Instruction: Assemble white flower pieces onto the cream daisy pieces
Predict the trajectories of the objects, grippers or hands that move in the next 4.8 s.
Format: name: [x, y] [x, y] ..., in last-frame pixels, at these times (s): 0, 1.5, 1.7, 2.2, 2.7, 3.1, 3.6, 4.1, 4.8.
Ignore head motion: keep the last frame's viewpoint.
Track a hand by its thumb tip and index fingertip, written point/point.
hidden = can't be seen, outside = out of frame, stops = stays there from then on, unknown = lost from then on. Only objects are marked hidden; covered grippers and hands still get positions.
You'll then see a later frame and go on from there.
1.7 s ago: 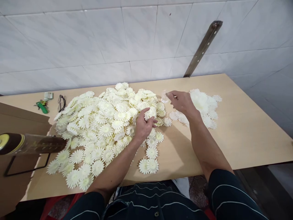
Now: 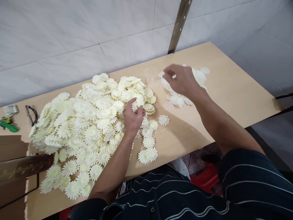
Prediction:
cream daisy piece: [138, 103] [146, 118] stops
left hand: [142, 105]/[137, 99] [147, 123]/[147, 121] [146, 122]/[146, 120] [144, 119]/[145, 117] [145, 118]/[145, 117] [145, 119]/[146, 116] [145, 117]/[145, 113] stops
right hand: [163, 76]/[161, 74] [154, 123]/[153, 110] [149, 125]/[148, 111] [177, 140]/[174, 125] [146, 157]/[148, 134] [155, 152]/[157, 130] [143, 141]/[148, 124] [165, 143]/[173, 125] [167, 146]/[171, 124]

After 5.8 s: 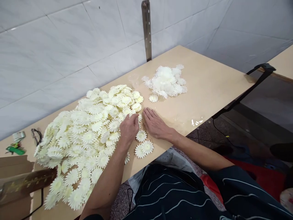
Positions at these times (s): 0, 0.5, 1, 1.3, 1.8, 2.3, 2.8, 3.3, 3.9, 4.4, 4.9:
left hand: [135, 117]/[138, 114] [135, 117]/[138, 114] [136, 117]/[136, 110] [136, 116]/[135, 109] [136, 117]/[135, 110] [134, 117]/[134, 111] [133, 120]/[132, 115] [152, 100]/[150, 100] [151, 98]/[148, 95] [151, 102]/[149, 96] [143, 101]/[149, 100]
right hand: [143, 122]/[141, 112] [170, 125]/[173, 111] [188, 130]/[192, 114] [146, 128]/[145, 114] [159, 119]/[158, 106] [196, 126]/[197, 113] [179, 107]/[176, 105] [180, 127]/[176, 113] [205, 107]/[207, 92] [175, 101]/[172, 100] [147, 92]/[151, 103]

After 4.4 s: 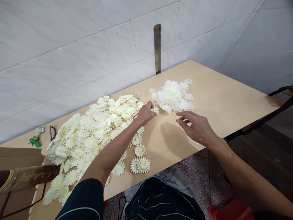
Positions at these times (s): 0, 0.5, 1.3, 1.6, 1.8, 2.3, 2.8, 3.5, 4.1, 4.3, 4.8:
cream daisy piece: [155, 111] [152, 113] [141, 116] [141, 117] [141, 117] [140, 117] [142, 115] [142, 117] stops
left hand: [154, 114]/[153, 108] [146, 113]/[151, 113] [141, 111]/[139, 117] [140, 112]/[140, 119] [140, 112]/[140, 119] [141, 112]/[140, 119] [143, 113]/[142, 116] [141, 113]/[140, 118] [140, 113]/[139, 119] stops
right hand: [177, 118]/[175, 116] [150, 105]/[153, 116] [138, 116]/[149, 118] [138, 117]/[149, 120] [137, 116]/[150, 119] [138, 115]/[148, 119] [137, 113]/[150, 117] [136, 117]/[148, 120] [135, 114]/[149, 120] [135, 113]/[148, 120] [136, 118]/[146, 121]

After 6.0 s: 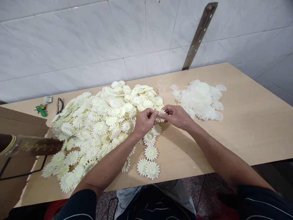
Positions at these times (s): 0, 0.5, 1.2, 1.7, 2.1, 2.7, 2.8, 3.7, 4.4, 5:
left hand: [161, 110]/[157, 116] [164, 111]/[159, 114] [166, 113]/[158, 111] [162, 110]/[159, 113] [160, 106]/[156, 112] [164, 114]/[158, 110] [163, 114]/[159, 109] [157, 114]/[158, 110] [157, 114]/[157, 109] [159, 113]/[158, 110]
right hand: [155, 113]/[161, 115] [157, 111]/[162, 115] [157, 105]/[169, 116] [160, 113]/[159, 110] [156, 114]/[159, 111] [161, 108]/[163, 112] [161, 108]/[163, 113] [164, 107]/[167, 111] [159, 115]/[158, 110] [164, 108]/[164, 112]

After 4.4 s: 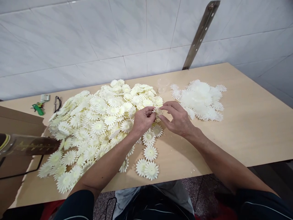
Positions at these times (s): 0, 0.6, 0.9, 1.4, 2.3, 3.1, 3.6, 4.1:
thin white flower piece: hidden [161, 109] [160, 109] [178, 101] [202, 92] hidden hidden hidden
left hand: [156, 114]/[156, 109] [159, 113]/[158, 110] [162, 110]/[158, 110] [160, 110]/[151, 114] [158, 106]/[153, 115] [162, 108]/[157, 114] [162, 107]/[157, 116] [162, 107]/[156, 116]
right hand: [158, 115]/[158, 109] [164, 108]/[163, 112] [163, 108]/[162, 112] [177, 95]/[177, 104] [202, 93]/[197, 88] [155, 113]/[166, 120] [156, 110]/[167, 119] [154, 114]/[165, 122]

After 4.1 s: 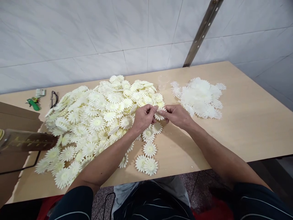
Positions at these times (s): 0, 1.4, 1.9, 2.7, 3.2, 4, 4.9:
thin white flower piece: hidden hidden hidden hidden hidden [177, 101] [202, 92]
left hand: [163, 104]/[156, 113] [163, 104]/[156, 109] [162, 105]/[157, 109] [163, 106]/[157, 108] [163, 113]/[157, 108] [159, 112]/[157, 104] [160, 111]/[156, 108]
right hand: [155, 111]/[165, 118] [156, 111]/[159, 110] [155, 110]/[161, 112] [160, 107]/[162, 112] [161, 107]/[163, 113] [178, 97]/[178, 102] [199, 89]/[196, 89]

